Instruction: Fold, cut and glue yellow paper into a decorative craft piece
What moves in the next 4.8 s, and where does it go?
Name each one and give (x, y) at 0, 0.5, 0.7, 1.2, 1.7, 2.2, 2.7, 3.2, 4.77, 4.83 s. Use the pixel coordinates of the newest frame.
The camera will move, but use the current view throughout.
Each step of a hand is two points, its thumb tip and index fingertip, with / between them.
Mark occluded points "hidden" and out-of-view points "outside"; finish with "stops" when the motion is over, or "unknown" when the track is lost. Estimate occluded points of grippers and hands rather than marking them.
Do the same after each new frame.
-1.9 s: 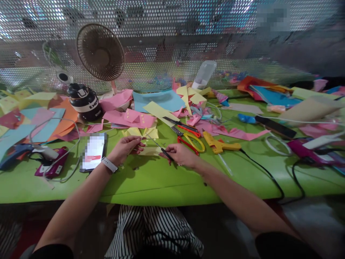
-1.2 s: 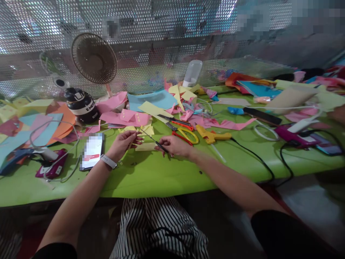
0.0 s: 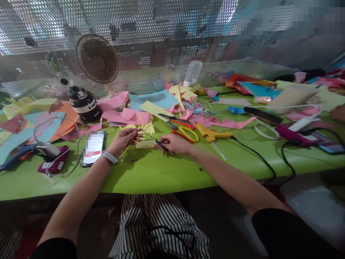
small black scissors: (157, 142) (156, 142) (156, 142) (156, 141) (157, 141) (159, 140) (161, 136) (160, 135) (185, 113) (186, 112)
thin yellow paper strip: (139, 132) (140, 133) (140, 133) (140, 133) (139, 133) (137, 131) (138, 132) (135, 129) (125, 136) (124, 135)
left hand: (140, 130)/(140, 132) (141, 132)/(141, 132) (141, 132)/(141, 132) (141, 132)/(140, 133) (141, 132)/(141, 134) (136, 129)/(137, 130) (136, 129)/(134, 129) (139, 131)/(135, 129) (127, 135)/(123, 140) (126, 133)/(120, 139)
right hand: (152, 149)/(160, 148) (151, 150)/(159, 148) (151, 150)/(160, 149) (152, 149)/(160, 148) (151, 149)/(161, 148) (153, 144)/(163, 148) (154, 140)/(163, 142) (154, 144)/(160, 142) (184, 106)/(188, 107) (185, 101)/(188, 103)

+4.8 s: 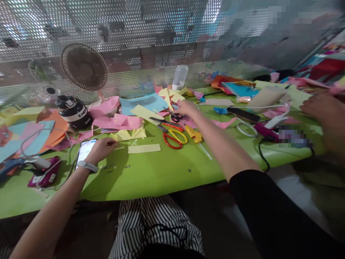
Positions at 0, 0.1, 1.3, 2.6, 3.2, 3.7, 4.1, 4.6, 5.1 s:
folded yellow paper piece: (129, 134) (129, 134) (146, 136) (135, 140) (142, 137) (141, 137) (144, 140) (141, 135) (141, 141)
left hand: (119, 143)/(116, 147) (119, 140)/(113, 146) (129, 146)/(127, 139) (119, 134)/(126, 123) (127, 131)/(129, 134) (116, 125)/(132, 132) (132, 133)/(133, 140) (130, 130)/(130, 136) (139, 142)/(135, 140)
right hand: (173, 110)/(177, 111) (174, 105)/(177, 107) (163, 133)/(166, 136) (147, 144)/(146, 140) (153, 133)/(152, 134) (153, 134)/(152, 137) (153, 129)/(153, 136) (151, 135)/(155, 139) (154, 128)/(150, 136)

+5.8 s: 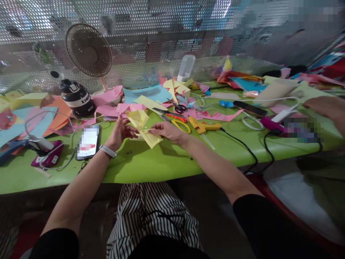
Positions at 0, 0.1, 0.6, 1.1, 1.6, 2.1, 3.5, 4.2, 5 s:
folded yellow paper piece: (143, 127) (144, 125) (144, 127) (143, 129) (140, 126) (137, 127) (129, 137) (139, 141) (134, 121)
left hand: (127, 115)/(138, 122) (142, 128)/(143, 127) (145, 132)/(144, 134) (146, 132)/(145, 134) (142, 127)/(142, 131) (142, 127)/(141, 132) (134, 135)/(138, 132) (136, 132)/(139, 121) (125, 123)/(123, 124)
right hand: (147, 133)/(149, 133) (146, 128)/(149, 130) (145, 132)/(148, 135) (144, 134)/(149, 138) (146, 131)/(150, 137) (145, 136)/(147, 138) (149, 122)/(144, 137) (151, 131)/(149, 128) (161, 113)/(160, 113)

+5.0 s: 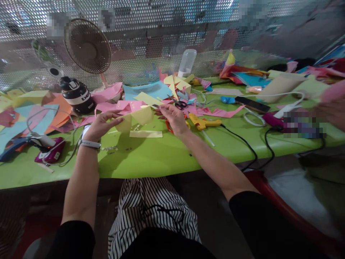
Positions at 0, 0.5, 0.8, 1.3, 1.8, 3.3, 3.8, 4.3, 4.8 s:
folded yellow paper piece: (133, 118) (120, 107) (118, 105) (115, 101) (115, 100) (90, 85) (100, 91) (107, 93) (127, 104)
yellow hot glue gun: (202, 123) (202, 123) (202, 123) (202, 123) (202, 123) (202, 123) (202, 123) (216, 112) (156, 109)
left hand: (124, 120)/(122, 120) (112, 109)/(111, 110) unknown
right hand: (159, 109)/(159, 109) (185, 91)/(184, 92) (197, 93)/(196, 93) (197, 123)/(196, 125) (187, 109)/(184, 111) (189, 103)/(188, 105) (209, 126)/(200, 117) (215, 123)/(215, 117) (148, 121)/(155, 121)

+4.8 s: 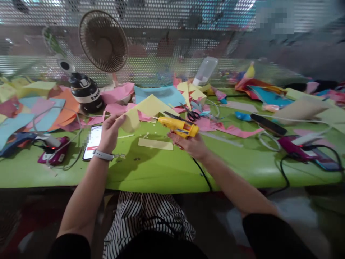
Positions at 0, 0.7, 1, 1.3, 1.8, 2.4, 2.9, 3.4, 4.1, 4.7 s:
folded yellow paper piece: (143, 112) (149, 125) (151, 119) (153, 121) (154, 121) (153, 119) (151, 120) (131, 103) (127, 99) (134, 104)
yellow hot glue gun: (180, 127) (171, 130) (168, 136) (168, 136) (168, 136) (167, 136) (168, 138) (205, 133) (212, 144) (210, 143)
left hand: (125, 117)/(126, 117) (134, 133)/(135, 130) (139, 135)/(139, 132) (142, 137)/(141, 135) (142, 137)/(140, 135) (142, 137)/(140, 136) (140, 136)/(137, 133) (123, 119)/(117, 116) (120, 114)/(114, 111) (129, 119)/(122, 114)
right hand: (165, 136)/(172, 134) (156, 139)/(162, 138) (155, 143)/(159, 142) (156, 143)/(160, 140) (156, 143)/(159, 140) (155, 144)/(157, 139) (157, 144)/(166, 145) (202, 136)/(205, 134) (222, 151)/(216, 142) (179, 116)/(178, 114)

